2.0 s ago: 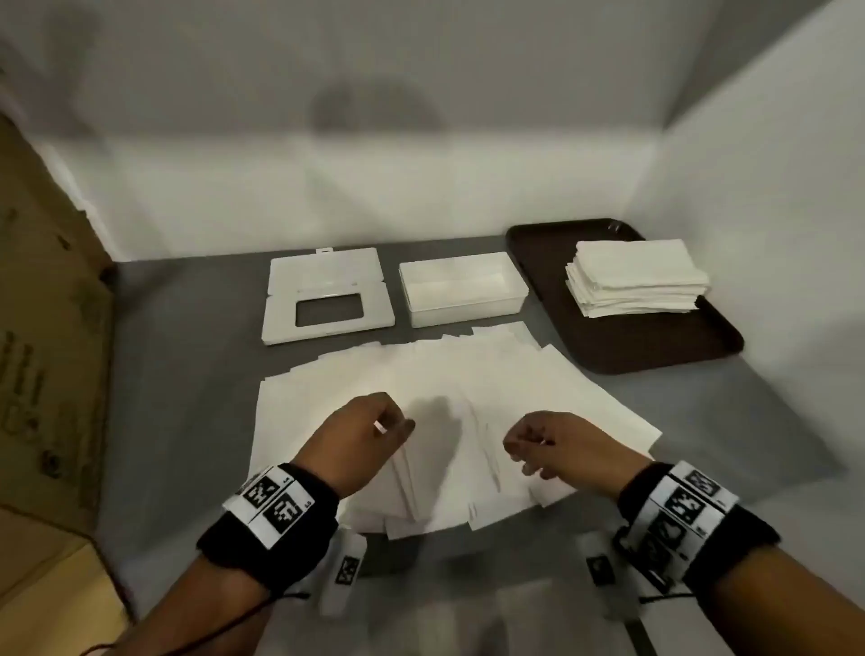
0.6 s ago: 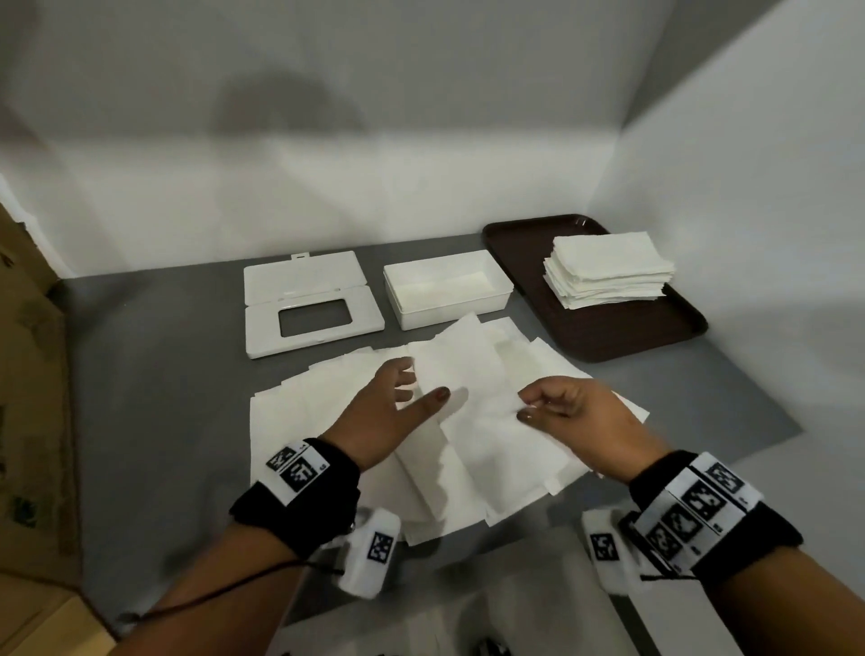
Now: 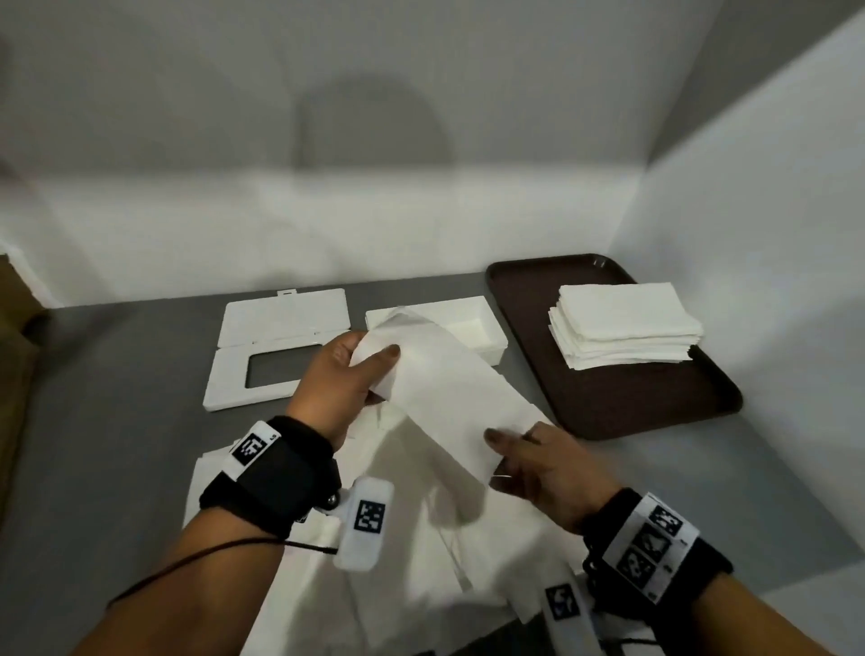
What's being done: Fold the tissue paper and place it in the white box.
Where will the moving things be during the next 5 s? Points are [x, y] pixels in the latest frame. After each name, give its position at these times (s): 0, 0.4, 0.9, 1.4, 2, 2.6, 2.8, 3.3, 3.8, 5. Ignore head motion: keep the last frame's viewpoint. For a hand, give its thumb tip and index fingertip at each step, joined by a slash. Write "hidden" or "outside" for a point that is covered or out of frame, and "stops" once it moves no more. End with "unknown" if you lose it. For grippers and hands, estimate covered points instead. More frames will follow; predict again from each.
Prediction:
white folded tissue: [451, 390] [445, 317] [437, 329] [448, 289] [432, 330] [437, 338] [437, 338] [437, 338] [437, 338] hidden
white folded tissue: hidden hidden hidden hidden hidden hidden hidden [508, 490] [515, 477] [435, 317]
left hand: [395, 349]/[396, 343] [372, 325]/[372, 325] [374, 349]/[371, 344] [373, 350]/[373, 344] [373, 352]/[371, 346] [375, 345]/[372, 346] [420, 373]/[417, 380] [479, 476]/[453, 429] [505, 451]/[471, 388] [365, 345]/[364, 336]
right hand: [485, 432]/[475, 433] [502, 319]/[501, 315] [477, 322]/[482, 323] [477, 276]/[472, 279] [469, 323]/[470, 320] [490, 318]/[503, 312] [503, 370]/[516, 367] [508, 500]/[531, 468] [526, 468]/[531, 468] [483, 316]/[483, 314]

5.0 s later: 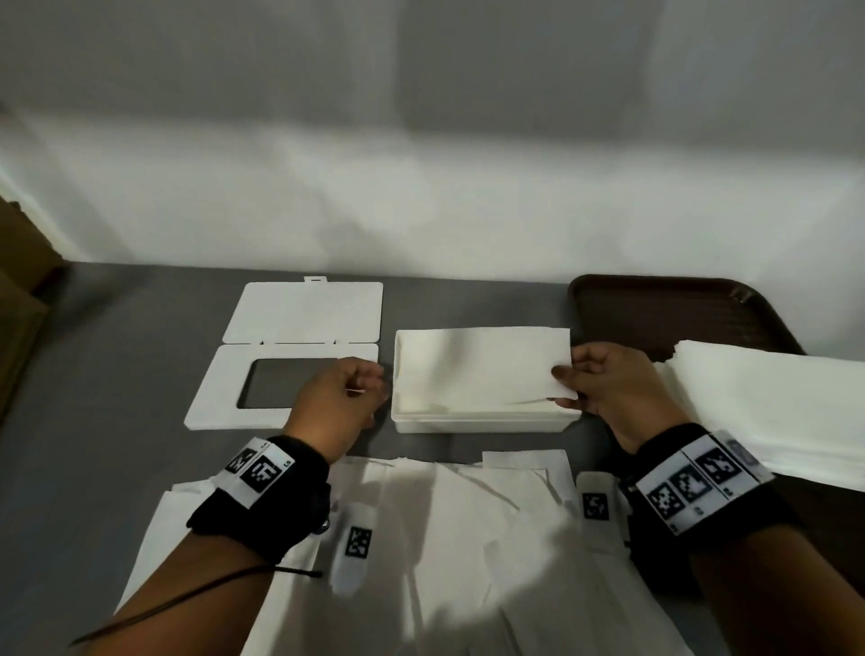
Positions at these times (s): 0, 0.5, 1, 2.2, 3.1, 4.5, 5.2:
white folded tissue: [482, 368] [481, 380] [485, 401] [485, 401] hidden hidden hidden
white folded tissue: hidden [574, 597] [574, 597] [561, 512] [494, 370] [480, 395] [480, 395]
white folded tissue: hidden hidden hidden hidden hidden [530, 615] [511, 606]
left hand: [385, 383]/[386, 372] [381, 380]/[381, 375] [500, 477]/[497, 473] [558, 494]/[548, 492] [393, 386]/[389, 379] [417, 495]/[410, 484] [381, 619]/[377, 539]
right hand: [553, 369]/[554, 366] [540, 372]/[552, 364] [619, 523]/[638, 525] [596, 616]/[604, 588] [549, 365]/[545, 350] [489, 535]/[503, 496] [468, 527]/[489, 510]

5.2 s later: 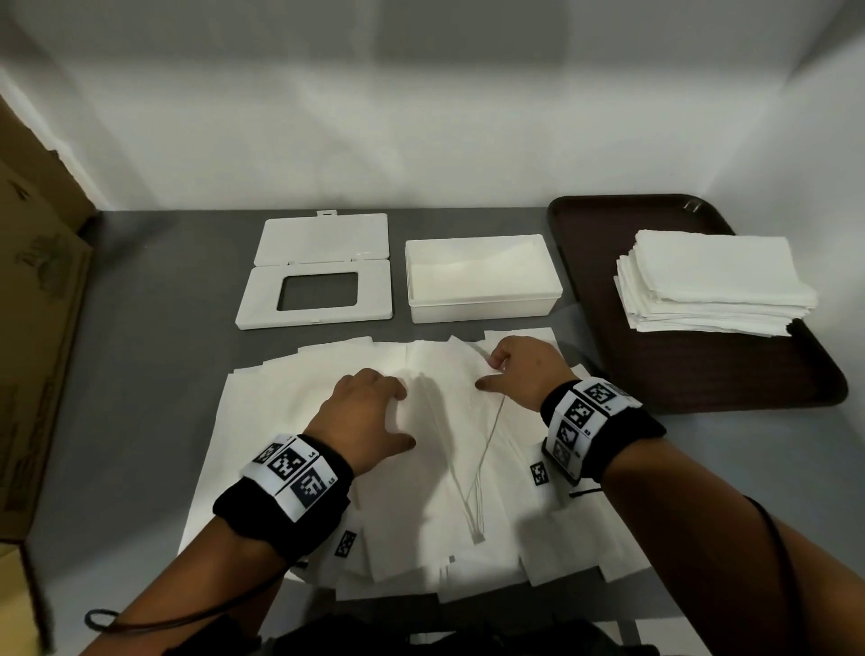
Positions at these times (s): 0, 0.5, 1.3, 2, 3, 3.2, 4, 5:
white folded tissue: [514, 433] [498, 387] [487, 237] [479, 277] [479, 277] [479, 277] [479, 277] hidden
white folded tissue: hidden hidden hidden hidden [540, 450] [540, 450] [562, 339] [478, 245]
left hand: [416, 437]/[407, 389] [418, 418]/[404, 380] [425, 258]/[399, 229] [438, 270]/[420, 262] [510, 421]/[506, 395] [511, 435]/[510, 404] [491, 322]/[491, 323] [408, 288]/[402, 283]
right hand: [476, 381]/[492, 369] [535, 320]/[533, 319] [558, 230]/[565, 234] [531, 273]/[545, 270] [560, 453]/[594, 431] [562, 455]/[595, 442] [630, 313]/[627, 295] [525, 264]/[525, 260]

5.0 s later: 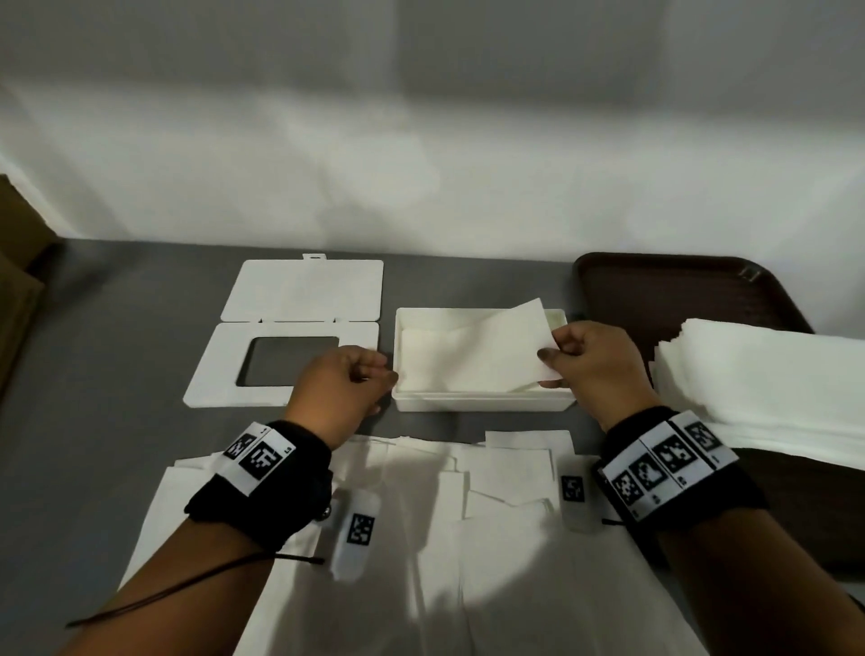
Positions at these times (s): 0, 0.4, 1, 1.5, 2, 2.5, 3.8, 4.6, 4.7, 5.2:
white folded tissue: [480, 353] [505, 409] [505, 409] [505, 409] [505, 409] hidden hidden hidden hidden hidden
white folded tissue: hidden hidden outside outside [528, 496] [480, 351] [481, 363] stops
white folded tissue: hidden hidden hidden hidden hidden hidden [543, 621] [543, 621] [540, 629] [550, 516]
left hand: [393, 374]/[388, 365] [405, 382]/[401, 379] [516, 568]/[509, 490] [538, 576]/[523, 565] [463, 418]/[448, 422] [369, 334]/[371, 347] [502, 511]/[505, 499] [528, 591]/[520, 524] [531, 572]/[519, 544] [511, 466]/[491, 465]
right hand: [541, 350]/[542, 349] [577, 386]/[595, 366] outside/[610, 620] outside/[612, 600] [593, 560]/[591, 542] [570, 358]/[574, 349] [597, 539]/[623, 544] outside/[606, 630] outside/[608, 634] [578, 602]/[588, 577]

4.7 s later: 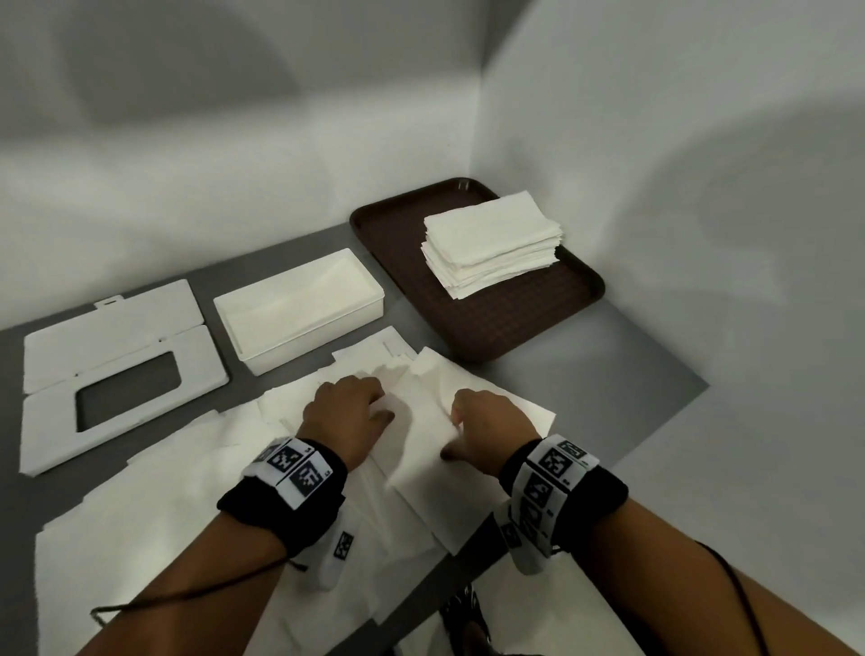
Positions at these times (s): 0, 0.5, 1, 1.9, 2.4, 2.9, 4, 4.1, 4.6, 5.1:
white folded tissue: [432, 460] [388, 370] [309, 298] [297, 287] [297, 287] [297, 287] [297, 287] [297, 287] hidden hidden
white folded tissue: hidden hidden hidden hidden [466, 420] [463, 418] [323, 315] [291, 312] [286, 283] [302, 289]
left hand: [393, 409]/[380, 401] [329, 332]/[317, 339] [224, 324]/[221, 336] [235, 351]/[227, 350] [373, 377]/[366, 370] [426, 407]/[404, 372] [250, 334]/[265, 336] [226, 338]/[242, 339] [211, 333]/[222, 329] [205, 330]/[215, 327]
right hand: [440, 449]/[456, 418] [417, 397]/[422, 386] [369, 281]/[364, 275] [347, 273]/[354, 246] [456, 377]/[472, 369] [483, 428]/[498, 399] [383, 317]/[373, 312] [363, 323]/[354, 319] [347, 276]/[353, 281] [344, 283]/[357, 272]

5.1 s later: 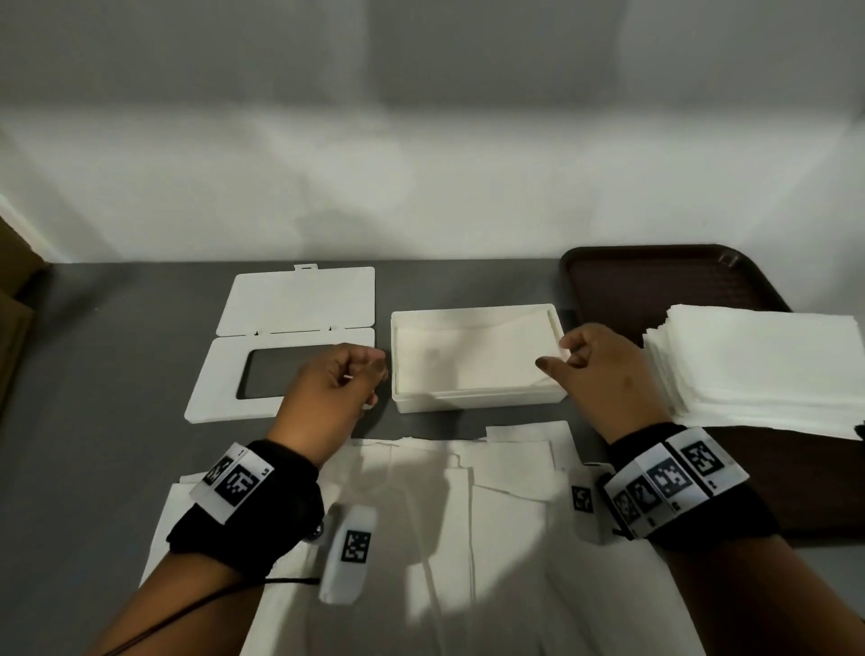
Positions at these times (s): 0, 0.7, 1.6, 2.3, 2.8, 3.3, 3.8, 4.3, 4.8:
white folded tissue: hidden [639, 621] [645, 583] [562, 565] [480, 459] [481, 345] [482, 353] stops
left hand: [374, 359]/[385, 357] [567, 536]/[560, 530] [606, 552]/[592, 563] [562, 519]/[579, 502] [460, 395]/[475, 387] [402, 337]/[390, 324] [417, 355]/[413, 312] [449, 374]/[451, 344] [440, 374]/[446, 345]
right hand: [539, 358]/[560, 350] [649, 627]/[693, 592] [686, 615]/[689, 607] [586, 489]/[569, 495] [511, 510]/[501, 493] [550, 349]/[540, 333] [538, 347]/[558, 350] [527, 356]/[534, 330] [502, 353]/[497, 335]

